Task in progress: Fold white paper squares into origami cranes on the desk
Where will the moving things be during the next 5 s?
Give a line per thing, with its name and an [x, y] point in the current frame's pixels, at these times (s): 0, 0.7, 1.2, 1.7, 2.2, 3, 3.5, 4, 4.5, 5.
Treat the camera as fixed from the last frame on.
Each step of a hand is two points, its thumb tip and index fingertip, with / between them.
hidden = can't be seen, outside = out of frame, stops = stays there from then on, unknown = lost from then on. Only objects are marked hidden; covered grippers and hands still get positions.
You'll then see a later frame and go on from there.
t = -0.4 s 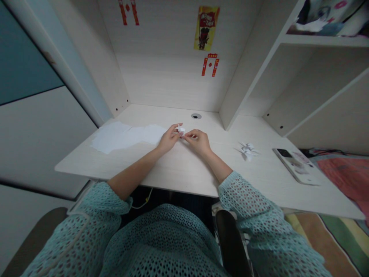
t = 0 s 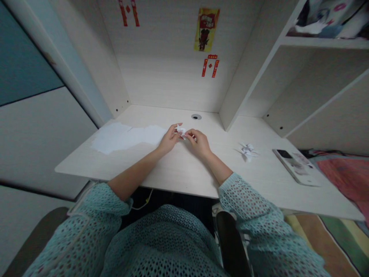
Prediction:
partly folded white paper crane: [182, 132] [184, 133] [186, 138] [187, 137] [184, 134] [182, 132] [184, 133] [183, 133] stops
left hand: [182, 133]/[182, 125] [185, 134]/[185, 128] [183, 132]/[186, 134] [186, 135]/[188, 132] [188, 142]/[186, 128] [181, 138]/[181, 125] [182, 139]/[184, 128] [181, 140]/[184, 131] [182, 139]/[185, 132] [180, 134]/[182, 132]
right hand: [185, 136]/[185, 137] [189, 136]/[187, 130] [188, 138]/[185, 135] [189, 136]/[187, 134] [191, 135]/[187, 131] [184, 141]/[183, 125] [185, 137]/[185, 128] stops

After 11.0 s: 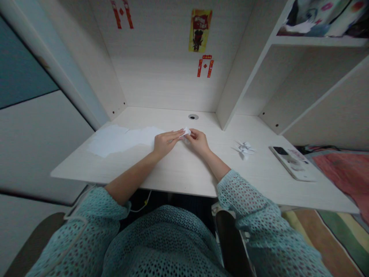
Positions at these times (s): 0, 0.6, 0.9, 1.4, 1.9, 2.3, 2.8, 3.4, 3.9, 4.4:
left hand: [182, 139]/[186, 133] [177, 137]/[182, 130] [179, 137]/[181, 131] [178, 135]/[178, 130] [179, 136]/[179, 132] [180, 138]/[180, 128] [183, 141]/[183, 132] [181, 139]/[183, 133] [180, 138]/[180, 132] [181, 139]/[181, 130]

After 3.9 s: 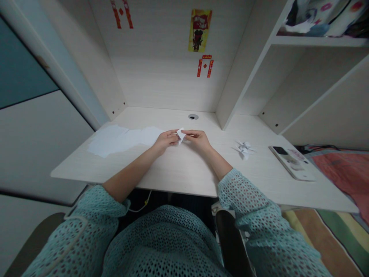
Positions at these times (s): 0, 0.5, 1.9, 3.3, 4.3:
left hand: [180, 137]/[180, 131] [181, 138]/[181, 130] [180, 137]/[178, 127] [182, 137]/[178, 131] [182, 135]/[181, 139]

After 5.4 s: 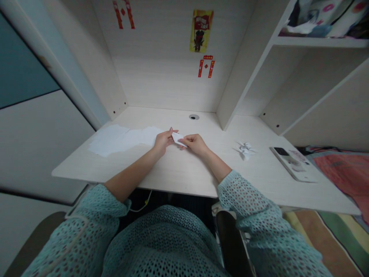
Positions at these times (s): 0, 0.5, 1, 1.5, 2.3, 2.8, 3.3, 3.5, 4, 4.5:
partly folded white paper crane: [179, 138] [180, 138] [179, 138] [178, 138] [180, 130] [177, 131] [180, 132] stops
left hand: [173, 128]/[177, 132] [179, 132]/[179, 135] [176, 129]/[179, 132] [173, 127]/[177, 130] [172, 124]/[175, 127] [177, 128]/[179, 134] [180, 132]/[182, 134] stops
right hand: [179, 141]/[179, 144] [180, 140]/[180, 144] [180, 140]/[179, 145] [179, 141]/[178, 143] [186, 134]/[186, 134] [180, 141]/[178, 133] [182, 139]/[180, 131] [182, 138]/[180, 131] [186, 135]/[186, 130] [184, 135]/[184, 131]

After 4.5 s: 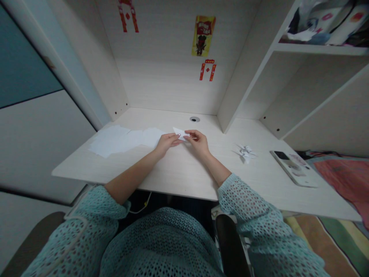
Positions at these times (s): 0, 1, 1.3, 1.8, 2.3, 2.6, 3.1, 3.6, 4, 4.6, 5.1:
left hand: [181, 135]/[182, 137] [177, 132]/[179, 135] [183, 137]/[179, 126] [181, 135]/[178, 127] [182, 136]/[180, 130] [186, 142]/[186, 135] [185, 141]/[185, 135] [185, 142]/[185, 136] [184, 139]/[184, 134] [184, 142]/[186, 139] [187, 143]/[183, 127]

